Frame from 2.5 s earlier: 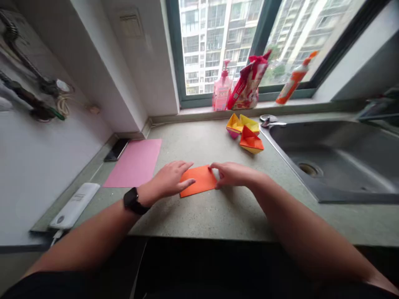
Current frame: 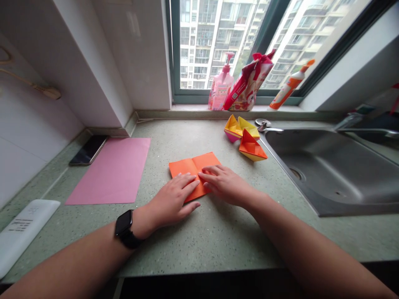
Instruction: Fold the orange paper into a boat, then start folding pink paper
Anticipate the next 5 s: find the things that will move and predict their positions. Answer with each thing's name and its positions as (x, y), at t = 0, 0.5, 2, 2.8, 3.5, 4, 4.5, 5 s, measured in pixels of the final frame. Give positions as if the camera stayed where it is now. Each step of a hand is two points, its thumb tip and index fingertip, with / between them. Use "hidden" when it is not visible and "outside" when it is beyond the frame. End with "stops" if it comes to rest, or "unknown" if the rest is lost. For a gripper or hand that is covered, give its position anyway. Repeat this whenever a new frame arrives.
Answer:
orange paper sheet: (196, 173) (193, 173) (184, 177) (182, 178) (194, 177) stops
left hand: (198, 205)/(200, 184) (201, 214)/(207, 195) (191, 197)/(187, 200) (195, 194)/(198, 193) (187, 195)/(197, 198) (185, 201)/(193, 212) (185, 196)/(192, 202) (188, 206)/(195, 205)
right hand: (205, 183)/(198, 179) (196, 181)/(191, 171) (204, 179)/(200, 179) (204, 197)/(197, 179) (211, 190)/(210, 195) (209, 186)/(216, 190) (204, 183)/(203, 177) (205, 183)/(199, 176)

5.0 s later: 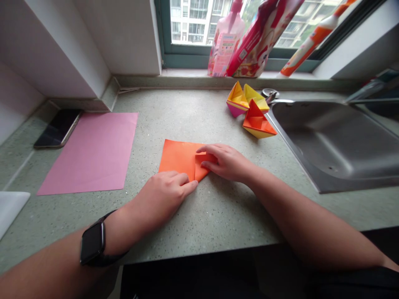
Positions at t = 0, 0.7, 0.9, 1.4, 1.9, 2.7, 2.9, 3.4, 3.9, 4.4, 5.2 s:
left hand: (185, 189)/(193, 187) (184, 189)/(191, 188) (187, 192)/(194, 190) (191, 195)/(199, 178) (193, 197)/(197, 180) (194, 198)/(199, 179) (193, 197)/(198, 181) (184, 186)/(199, 184) (178, 186)/(197, 185) (178, 186)/(188, 189) (185, 187)/(198, 186)

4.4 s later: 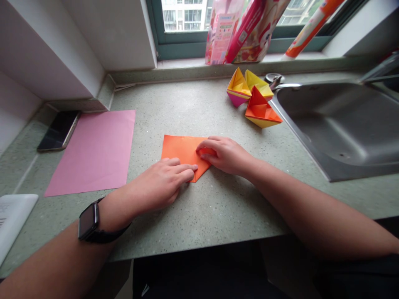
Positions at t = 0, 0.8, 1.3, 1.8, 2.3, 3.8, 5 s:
left hand: (179, 182)/(190, 185) (186, 183)/(200, 180) (188, 184)/(200, 181) (189, 183)/(202, 180) (191, 183)/(200, 181) (197, 187)/(205, 174) (207, 183)/(209, 166)
right hand: (203, 155)/(197, 155) (204, 155)/(197, 155) (203, 155)/(197, 155) (203, 154)/(197, 155) (203, 154)/(197, 154) (203, 157)/(197, 151) (222, 139)/(223, 139)

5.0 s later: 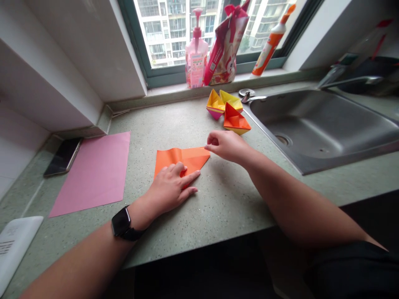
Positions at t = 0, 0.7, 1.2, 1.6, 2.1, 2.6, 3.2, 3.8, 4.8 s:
left hand: (196, 189)/(198, 173) (185, 199)/(188, 191) (183, 201)/(189, 189) (183, 203)/(189, 192) (184, 202)/(185, 196) (183, 202)/(185, 197) (185, 205)/(188, 193) (176, 189)/(176, 180) (150, 153)/(153, 153)
right hand: (206, 148)/(207, 148) (197, 164)/(205, 163) (199, 164)/(204, 163) (189, 178)/(197, 175) (185, 184)/(195, 176) (201, 160)/(213, 158) (191, 165)/(201, 167) (191, 168)/(189, 161) (192, 164)/(190, 159)

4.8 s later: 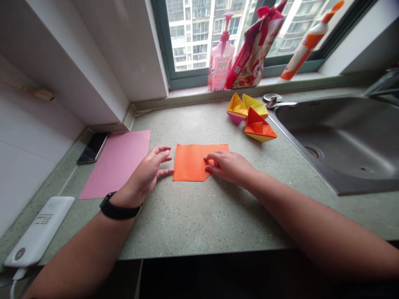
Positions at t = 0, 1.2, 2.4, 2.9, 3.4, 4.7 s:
left hand: (169, 152)/(171, 152) (175, 171)/(194, 170) (188, 176)/(182, 181) (188, 174)/(182, 179) (189, 173)/(183, 180) (187, 172)/(186, 167)
right hand: (207, 168)/(206, 162) (202, 172)/(207, 164) (202, 190)/(195, 175) (201, 191)/(196, 176) (201, 191)/(194, 168) (200, 193)/(192, 177)

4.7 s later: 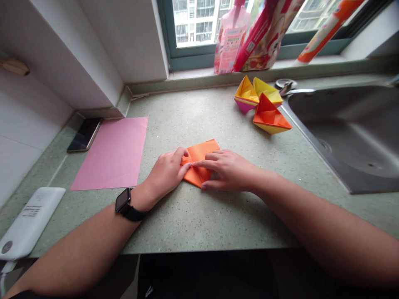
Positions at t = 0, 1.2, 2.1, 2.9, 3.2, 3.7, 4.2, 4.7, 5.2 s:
left hand: (188, 164)/(187, 159) (194, 193)/(204, 191) (193, 198)/(203, 190) (194, 199)/(204, 191) (193, 200)/(204, 192) (188, 198)/(197, 190) (154, 179)/(159, 172) (192, 204)/(198, 186) (193, 207)/(203, 189)
right hand: (201, 187)/(193, 169) (200, 176)/(193, 169) stops

